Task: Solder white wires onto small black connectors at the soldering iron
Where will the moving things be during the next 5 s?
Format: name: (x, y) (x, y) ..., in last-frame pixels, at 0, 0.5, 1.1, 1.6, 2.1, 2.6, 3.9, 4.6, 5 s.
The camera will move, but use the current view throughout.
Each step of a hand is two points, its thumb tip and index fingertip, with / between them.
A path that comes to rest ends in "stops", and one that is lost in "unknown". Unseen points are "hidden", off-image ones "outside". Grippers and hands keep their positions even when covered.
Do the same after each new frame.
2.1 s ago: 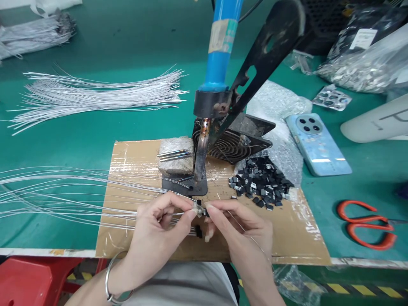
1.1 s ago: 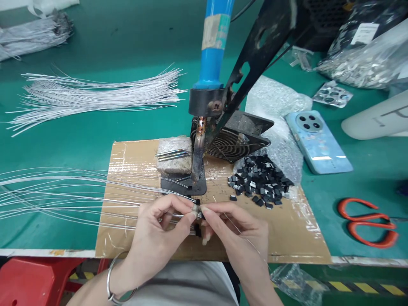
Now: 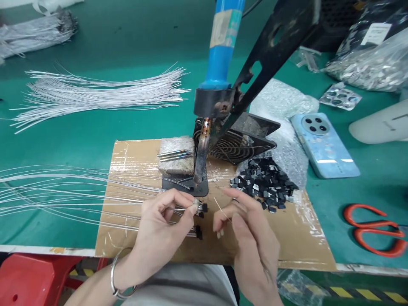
bunch of white wires: (89, 202) (89, 195) (88, 192) (87, 191) (86, 191) (87, 192) (84, 193) stops
small black connector: (203, 207) (201, 199) (198, 189) stops
thin solder wire: (233, 224) (239, 239) (237, 225) stops
left hand: (195, 207)/(194, 216) (194, 201)/(194, 208) (191, 189)/(190, 195) stops
right hand: (237, 213)/(222, 197) (217, 213)/(224, 231) (212, 198)/(217, 215) (214, 195)/(219, 212) (214, 196)/(219, 213) (213, 194)/(218, 212) (212, 195)/(217, 211) stops

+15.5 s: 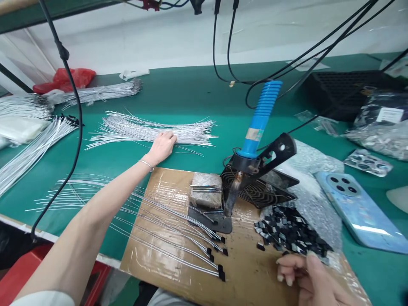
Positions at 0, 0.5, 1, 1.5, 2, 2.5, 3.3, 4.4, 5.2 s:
thin solder wire: hidden hidden (289, 299) (262, 292) (260, 289) (279, 276) (265, 280) (266, 273) (261, 268)
bunch of white wires: hidden (156, 132) (137, 180) (145, 196) (149, 195) (152, 205) (140, 205) stops
left hand: (179, 144)/(179, 138) (173, 126)/(174, 130) (173, 214)/(176, 224) (189, 244)/(193, 254) (193, 254)/(191, 267) (141, 178)/(132, 191) (219, 255)/(226, 265) (221, 245)/(218, 253) (223, 249)/(219, 259)

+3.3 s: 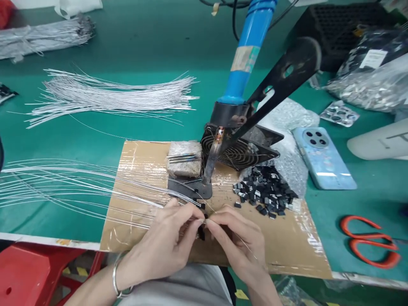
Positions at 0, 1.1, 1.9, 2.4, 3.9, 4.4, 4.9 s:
thin solder wire: (237, 236) (239, 231) (235, 228) (238, 230) stops
bunch of white wires: (102, 190) (101, 193) (101, 194) (100, 195) (99, 198) stops
left hand: (196, 222)/(203, 230) (197, 214)/(195, 221) (199, 218)/(195, 226) (197, 216)/(195, 225) (197, 214)/(196, 224) (194, 210)/(193, 219) (195, 214)/(196, 222)
right hand: (209, 222)/(207, 232) (208, 219)/(203, 216) (209, 221)/(207, 225) (211, 217)/(206, 223) (211, 215)/(205, 219) (211, 216)/(204, 214) (207, 218)/(203, 217)

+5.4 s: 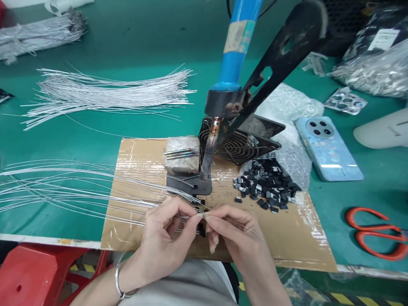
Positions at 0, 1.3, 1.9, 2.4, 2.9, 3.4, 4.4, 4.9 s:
thin solder wire: (236, 225) (239, 227) (238, 228) (247, 224) (261, 235) (273, 240) (248, 239) (246, 238)
bunch of white wires: (96, 197) (96, 199) (96, 201) (97, 200) (99, 201) (99, 201) (103, 201) (104, 200)
small black connector: (238, 200) (238, 200) (238, 200) (238, 200) (238, 199) (237, 206) (205, 212) (204, 211)
left hand: (195, 216)/(196, 226) (194, 213)/(193, 220) (194, 211)/(193, 220) (194, 210)/(193, 219) (192, 210)/(194, 214) (191, 210)/(194, 214) (199, 213)/(198, 221) (199, 212)/(199, 222)
right hand: (208, 217)/(206, 224) (210, 214)/(205, 217) (209, 214)/(204, 217) (224, 208)/(220, 208) (236, 200)/(240, 200) (233, 207)/(238, 203) (209, 213)/(206, 211) (208, 213)/(206, 208)

